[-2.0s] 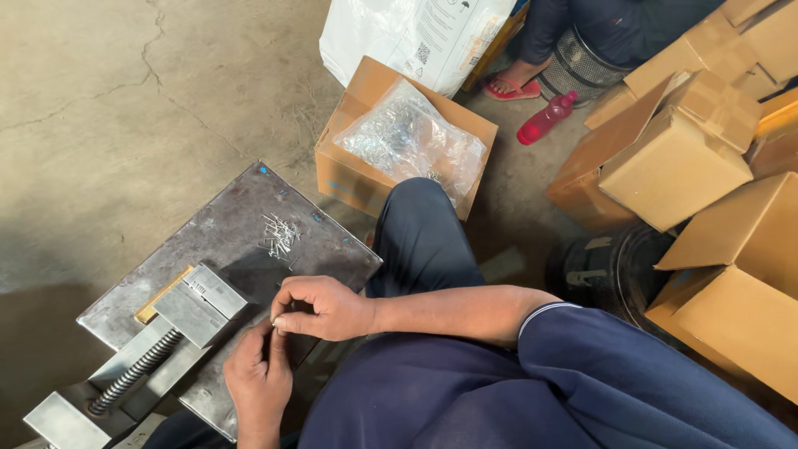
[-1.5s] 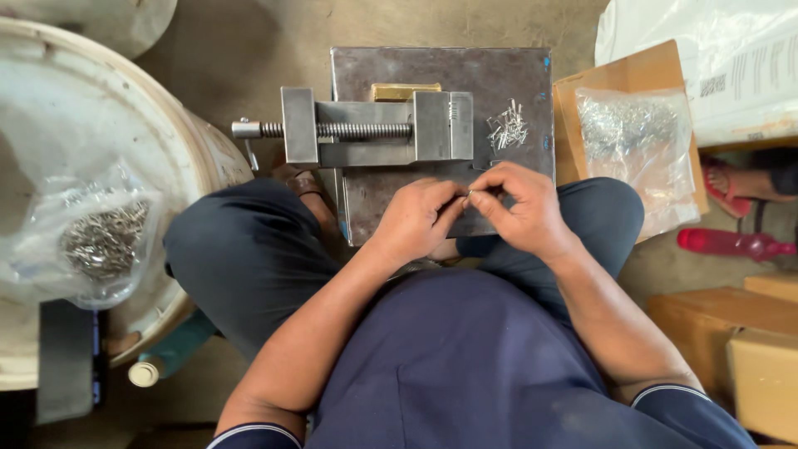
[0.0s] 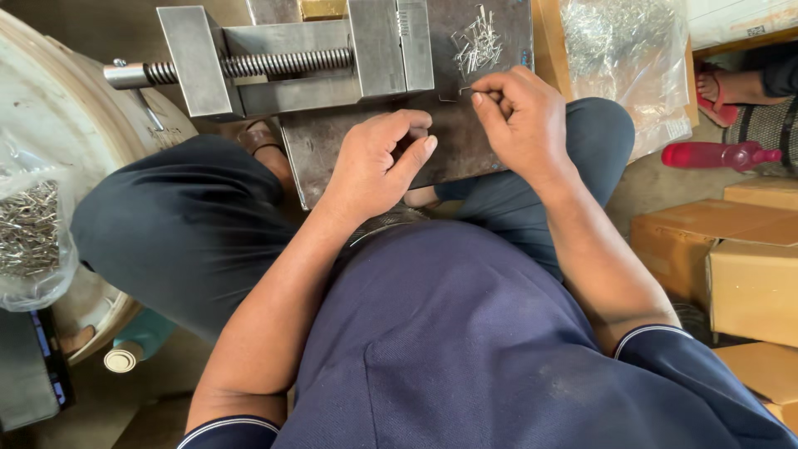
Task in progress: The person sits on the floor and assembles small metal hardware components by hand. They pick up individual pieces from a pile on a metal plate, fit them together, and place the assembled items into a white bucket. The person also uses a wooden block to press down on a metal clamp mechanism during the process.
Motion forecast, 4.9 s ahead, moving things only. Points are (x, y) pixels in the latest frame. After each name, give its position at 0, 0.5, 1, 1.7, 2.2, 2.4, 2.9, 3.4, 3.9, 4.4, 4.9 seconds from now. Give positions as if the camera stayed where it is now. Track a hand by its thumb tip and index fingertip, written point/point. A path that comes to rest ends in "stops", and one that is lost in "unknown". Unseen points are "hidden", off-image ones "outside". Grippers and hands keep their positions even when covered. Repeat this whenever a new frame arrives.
small bent metal pin: (465, 90) (464, 93) (439, 124) (421, 53) (411, 38) (409, 34) (411, 27) (408, 28) hidden hidden hidden
left hand: (430, 143)/(427, 125) (431, 143)/(427, 123) (429, 137)/(427, 130) (430, 146)/(424, 136) (434, 153)/(424, 139) (434, 155)/(425, 141) (434, 156)/(426, 141) (436, 156)/(426, 142) (427, 145)/(422, 131) (426, 142)/(421, 128) (437, 152)/(427, 135)
right hand: (479, 97)/(480, 89) (466, 96)/(467, 89) (460, 114)/(457, 121) (432, 54)/(437, 46) (413, 37)/(419, 32) (415, 34)/(420, 29) (415, 28)/(421, 25) (413, 28)/(416, 21) (464, 87)/(465, 78) (445, 95)/(444, 86) (449, 110)/(449, 107)

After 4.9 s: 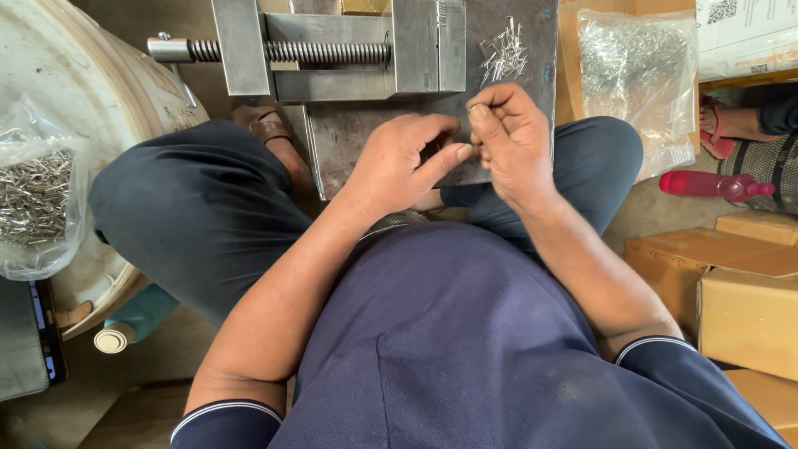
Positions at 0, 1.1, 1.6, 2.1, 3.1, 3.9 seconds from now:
small bent metal pin: (475, 107) (455, 29) (444, 24) (445, 26) hidden hidden
left hand: (465, 151)/(455, 134) (458, 149)/(453, 125) stops
right hand: (477, 112)/(476, 109) (468, 22)/(475, 22) (456, 23)/(465, 21) (455, 28)/(461, 26) (507, 118)/(504, 102) (511, 117)/(516, 113)

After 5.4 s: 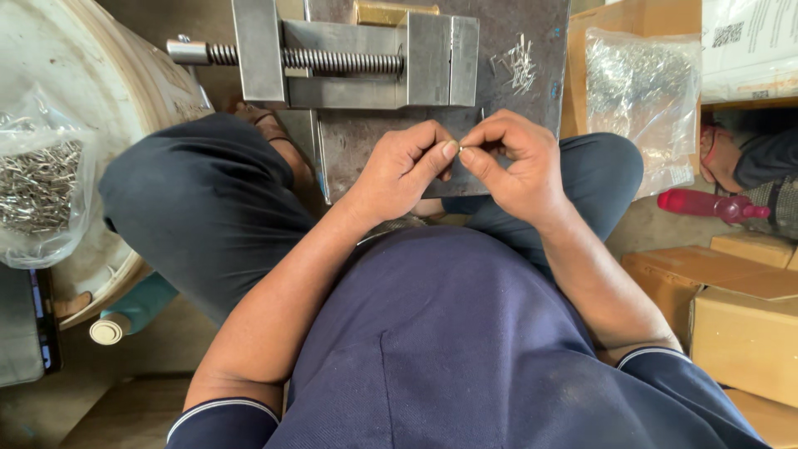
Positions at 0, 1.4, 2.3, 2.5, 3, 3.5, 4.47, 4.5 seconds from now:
small bent metal pin: (460, 148) (456, 40) (453, 43) (452, 45) hidden hidden hidden hidden
small bent metal pin: hidden (459, 137) (458, 139) (457, 136) (449, 141) (459, 54) hidden hidden
left hand: (452, 147)/(447, 161) (447, 141)/(442, 155) (446, 141)/(442, 157) (445, 140)/(441, 156) (434, 134)/(433, 155) (445, 137)/(447, 143) stops
right hand: (466, 151)/(471, 145) (468, 34)/(477, 31) (466, 42)/(469, 34) (488, 55)/(487, 42) (453, 148)/(457, 135) (469, 54)/(474, 46) (511, 127)/(514, 115) (510, 127)/(513, 113)

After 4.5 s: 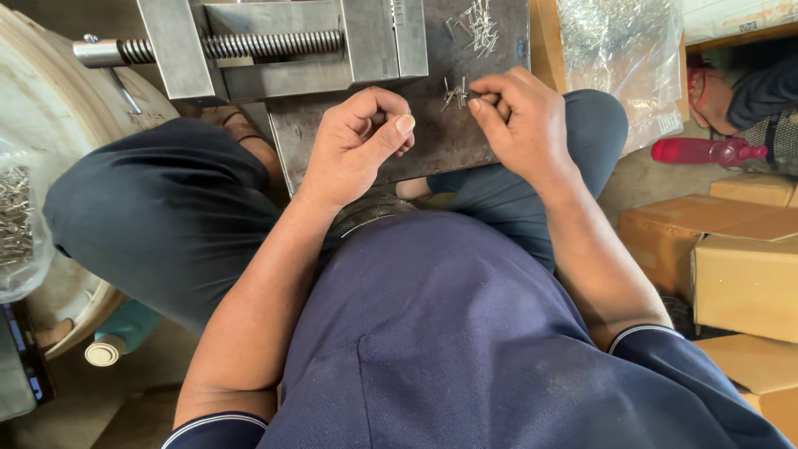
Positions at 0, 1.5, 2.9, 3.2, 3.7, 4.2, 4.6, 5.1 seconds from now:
small bent metal pin: hidden (430, 122) (408, 22) (402, 28) hidden hidden hidden hidden
small bent metal pin: hidden hidden (412, 111) (413, 110) (417, 115) (413, 20) (407, 22) hidden
left hand: (409, 123)/(408, 124) (420, 124)/(425, 127) (402, 113)/(412, 129) (403, 113)/(414, 129) (407, 119)/(418, 133) (424, 135)/(424, 128) (426, 138)/(424, 129) (422, 131)/(421, 121)
right hand: (477, 103)/(479, 88) (442, 117)/(437, 120) (417, 24)/(427, 16) (426, 21)/(428, 11) (424, 117)/(427, 105) (428, 18)/(435, 12) (416, 21)/(420, 16) (479, 66)/(482, 56)

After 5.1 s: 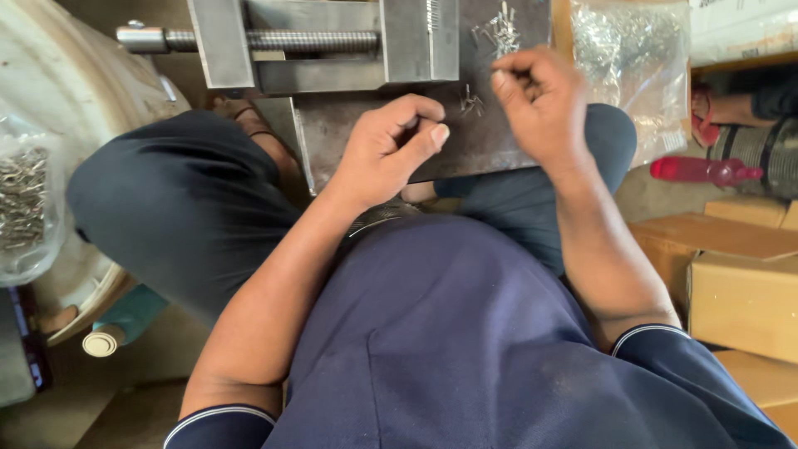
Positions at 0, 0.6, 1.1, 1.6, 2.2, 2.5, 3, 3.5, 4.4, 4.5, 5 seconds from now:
small bent metal pin: hidden (478, 98) (455, 121) (450, 130) (448, 22) (441, 27) (436, 37) hidden hidden hidden hidden
left hand: (441, 133)/(440, 123) (445, 134)/(443, 123) (460, 145)/(454, 139) (448, 142)/(437, 151) (452, 147)/(443, 141) (452, 149)/(443, 143) (452, 149)/(443, 141) (449, 140)/(443, 134) stops
right hand: (498, 74)/(501, 63) (485, 98)/(489, 94) (461, 116)/(462, 114) (455, 132)/(457, 126) (455, 17)/(465, 13) (447, 26)/(455, 22) (468, 36)/(472, 24) (491, 103)/(492, 91) (491, 120)/(491, 109) (486, 123)/(487, 111) (476, 126)/(479, 121)

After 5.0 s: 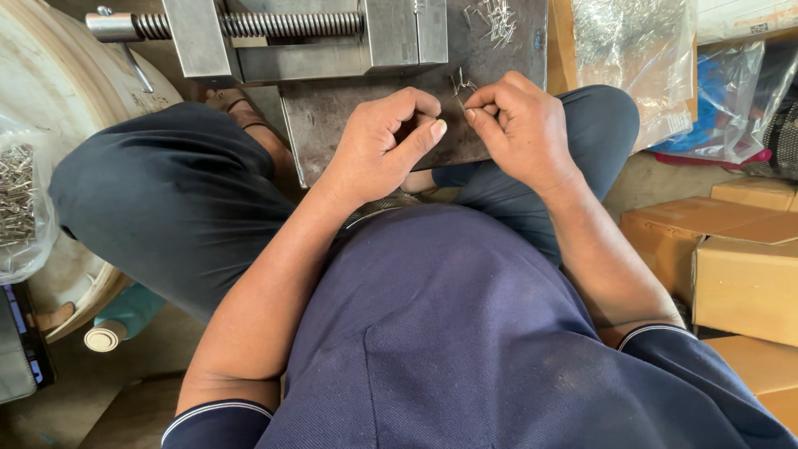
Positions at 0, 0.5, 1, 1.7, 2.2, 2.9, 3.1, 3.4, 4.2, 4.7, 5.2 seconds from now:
small bent metal pin: (464, 109) (466, 111) (445, 124) (433, 83) (423, 23) (423, 19) (423, 20) (425, 21) hidden hidden hidden
small bent metal pin: hidden hidden hidden hidden hidden hidden hidden hidden (470, 84) (469, 84) (461, 97)
left hand: (441, 126)/(434, 122) (441, 126)/(435, 115) (436, 130)/(433, 136) (422, 120)/(430, 101) (438, 135)/(436, 115) (441, 141)/(438, 120) (442, 140)/(438, 120) (442, 139)/(438, 119) (433, 125)/(431, 110) (435, 125)/(433, 110) (443, 129)/(435, 107)
right hand: (469, 112)/(472, 105) (476, 121)/(479, 119) (457, 126)/(452, 120) (445, 80)/(451, 74) (435, 19)/(442, 17) (432, 18)/(442, 11) (433, 17)/(442, 11) (436, 18)/(445, 12) (492, 70)/(493, 59) (475, 86)/(477, 79) (468, 89)/(475, 88)

